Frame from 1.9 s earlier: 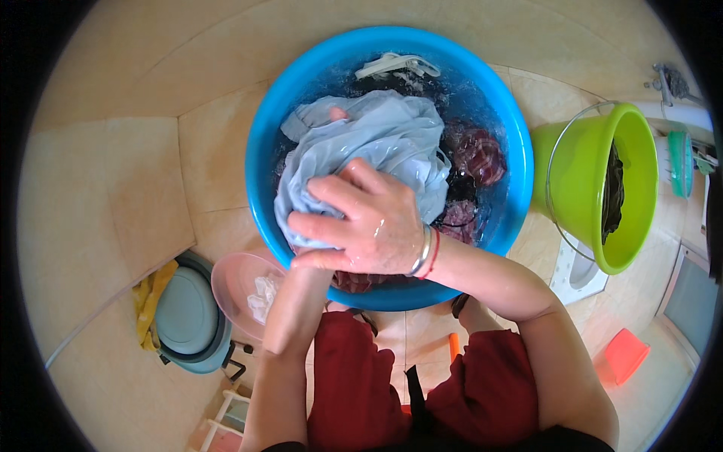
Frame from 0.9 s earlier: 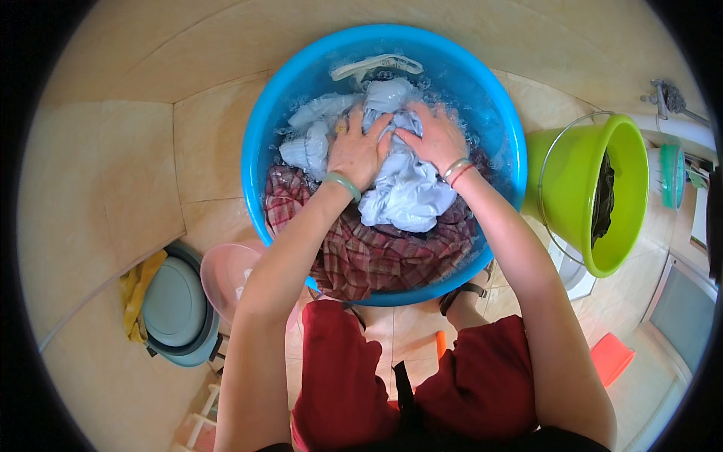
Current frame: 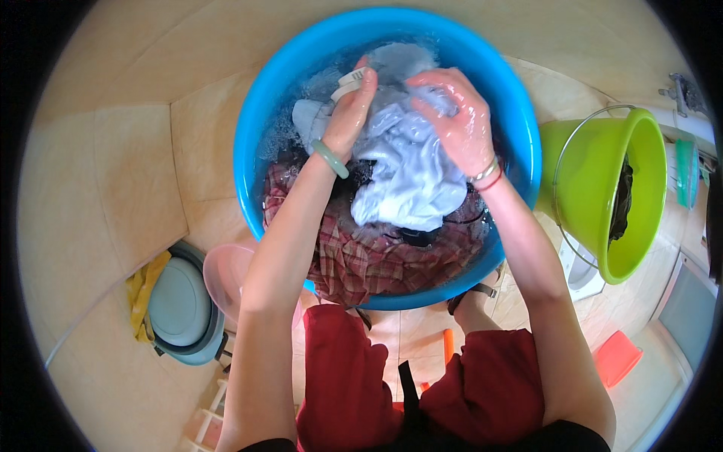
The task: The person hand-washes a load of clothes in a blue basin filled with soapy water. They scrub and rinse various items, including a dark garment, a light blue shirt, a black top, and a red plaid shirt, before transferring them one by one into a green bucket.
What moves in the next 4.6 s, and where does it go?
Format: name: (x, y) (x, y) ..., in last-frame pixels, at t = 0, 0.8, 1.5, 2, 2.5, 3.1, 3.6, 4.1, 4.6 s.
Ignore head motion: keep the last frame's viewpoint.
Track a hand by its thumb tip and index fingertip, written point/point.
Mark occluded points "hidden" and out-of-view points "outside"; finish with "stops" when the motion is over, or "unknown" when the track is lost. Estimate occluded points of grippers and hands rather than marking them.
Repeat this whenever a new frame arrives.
light blue garment: (401, 147) (394, 172) (406, 159) (407, 149) (424, 159) (374, 183) (388, 154) (391, 151) (399, 139)
left hand: (372, 67)/(367, 63) (356, 206)/(327, 160) (399, 149)/(399, 137) (399, 94)/(393, 98) (417, 95)/(397, 72) (323, 171)/(333, 125) (401, 191)/(388, 159) (391, 146)/(375, 128) (382, 96)/(372, 95)
right hand: (417, 105)/(414, 83) (434, 236)/(447, 176) (404, 179)/(408, 146) (410, 115)/(423, 106) (486, 95)/(464, 84) (439, 180)/(461, 189) (405, 199)/(409, 147) (399, 156)/(402, 125) (406, 107)/(415, 92)

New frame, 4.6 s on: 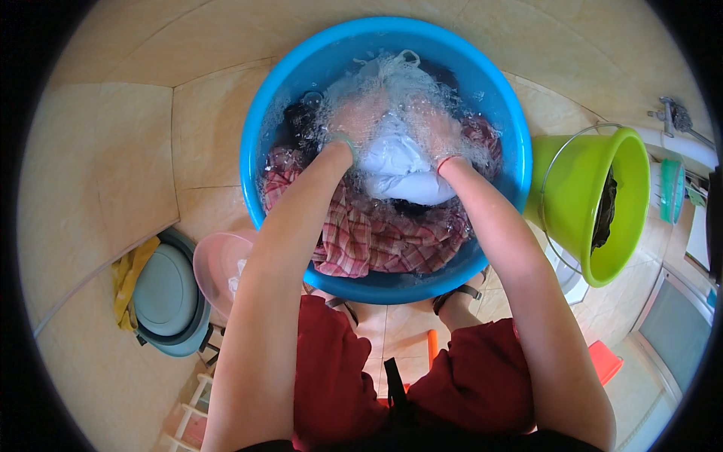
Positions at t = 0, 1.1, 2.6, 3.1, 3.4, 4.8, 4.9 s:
light blue garment: (395, 141) (412, 167) (377, 138) (388, 133) (414, 141) (385, 147) (387, 152)
left hand: (384, 99)/(373, 97) (365, 171)/(365, 137) (354, 113)/(354, 98) (352, 88)/(353, 82) (363, 144)/(380, 84) (383, 146)/(369, 120) (382, 133)/(367, 110)
right hand: (406, 112)/(414, 98) (515, 124)/(517, 132) (385, 118)/(392, 98) (419, 89)/(419, 88) (520, 114)/(499, 101) (398, 157)/(395, 134) (396, 147)/(395, 122)

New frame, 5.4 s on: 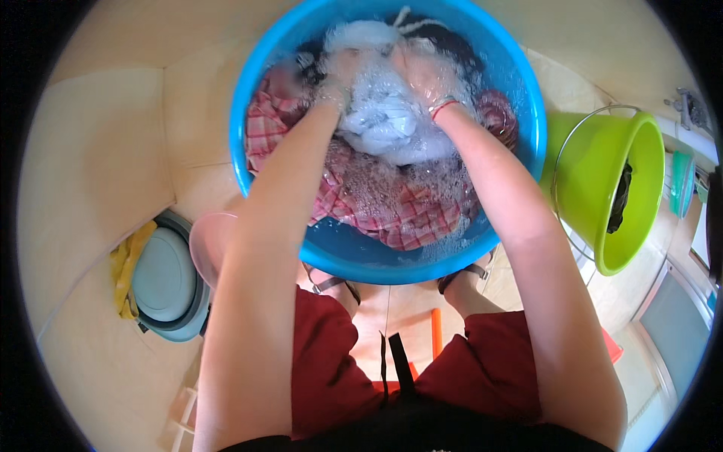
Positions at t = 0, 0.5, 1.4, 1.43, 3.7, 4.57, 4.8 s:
light blue garment: (384, 102) (381, 107) (410, 109) (412, 110) hidden (626, 295) (550, 384)
left hand: (382, 53)/(367, 55) (316, 74)/(329, 80) (374, 111)/(359, 80) (376, 113)/(363, 80) unknown
right hand: (394, 59)/(406, 56) (414, 132)/(414, 91) (459, 139)/(461, 112) (467, 137)/(464, 116) unknown

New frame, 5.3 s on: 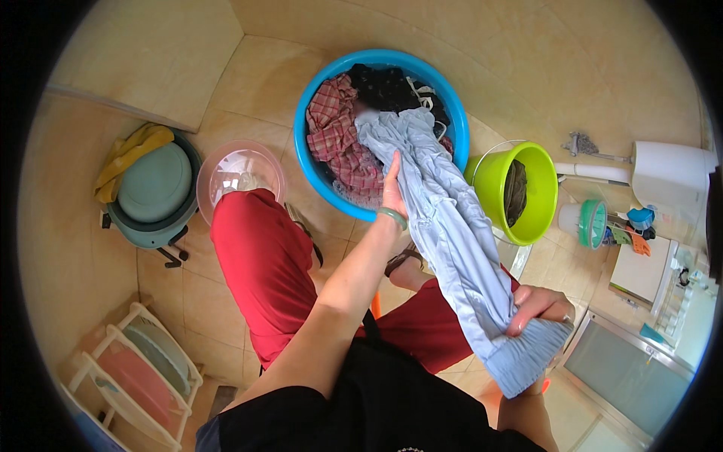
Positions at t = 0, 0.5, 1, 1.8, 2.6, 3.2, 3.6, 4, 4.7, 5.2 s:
light blue garment: (452, 232) (446, 166) (398, 171) (436, 164) (411, 141) (401, 150) (423, 154) (417, 157) (428, 151) (428, 158)
left hand: (398, 152)/(428, 153) (374, 178)/(398, 179) (385, 182)/(409, 183) (393, 158)/(443, 166) (425, 190)/(384, 182) (423, 186)/(393, 172) (415, 135)/(429, 147) (417, 115)/(428, 133) (422, 124)/(433, 133) (441, 135)/(443, 124)
right hand: (549, 327)/(526, 329) (522, 104)/(529, 96) (434, 128)/(430, 126) (440, 157)/(414, 142) (426, 113)/(409, 120) (415, 122)/(399, 131) (432, 131)/(421, 132) (413, 167)/(413, 156) (470, 113)/(436, 105) (458, 112)/(454, 99)

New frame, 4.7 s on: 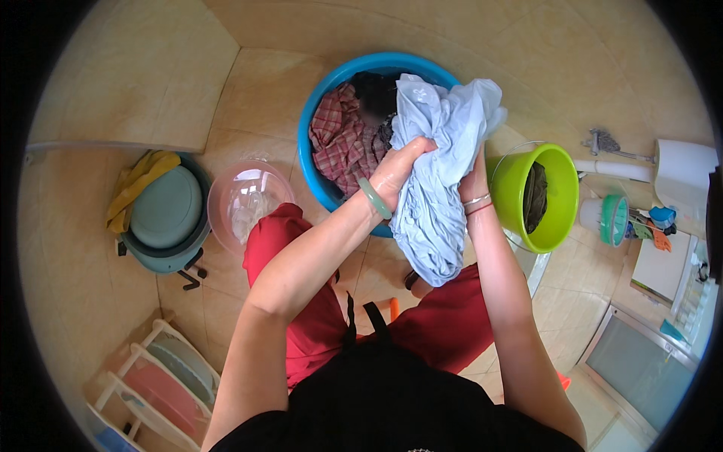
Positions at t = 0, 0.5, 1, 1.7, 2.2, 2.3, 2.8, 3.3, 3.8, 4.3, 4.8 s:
light blue garment: (441, 169) (441, 176) (433, 182) (436, 175) (436, 164) (447, 163) (443, 174) (436, 177) (438, 171) (447, 174) (448, 185)
left hand: (432, 144)/(445, 151) (454, 153)/(456, 139) (451, 165)/(450, 152) (468, 161)/(451, 129) (446, 133)/(445, 122) (449, 135)/(449, 124) (438, 149)/(448, 140) (426, 156)/(436, 150) (466, 155)/(448, 136) (453, 140)/(459, 152) (472, 159)/(449, 127)
right hand: (485, 126)/(449, 116) (472, 124)/(467, 109) (452, 138)/(452, 123) (457, 134)/(478, 104) (470, 148)/(498, 99) (487, 133)/(503, 98) (448, 141)/(455, 121) (439, 128)/(442, 130) (462, 116)/(461, 106) (495, 155)/(453, 104) (479, 144)/(473, 109)

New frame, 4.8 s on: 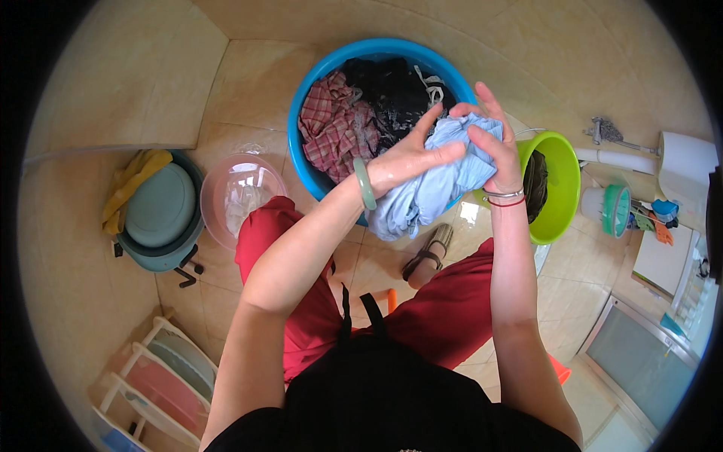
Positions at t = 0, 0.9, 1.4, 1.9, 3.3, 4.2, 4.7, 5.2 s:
light blue garment: (438, 175) (431, 174) (415, 135) (424, 119) (460, 199) (414, 175) (391, 157) (410, 129)
left hand: (463, 148)/(440, 114) (456, 190)/(423, 124) (412, 93)/(418, 85) (313, 75)/(355, 60) (460, 275)/(518, 217) (398, 230)/(439, 213) (395, 216)/(425, 196) (376, 103)/(370, 80)
right hand: (471, 131)/(464, 94) (433, 113)/(428, 130) (496, 110)/(473, 84) (527, 163)/(491, 118) (432, 100)/(413, 97) (411, 87)/(404, 113) (403, 88)/(395, 106) (524, 123)/(513, 146)

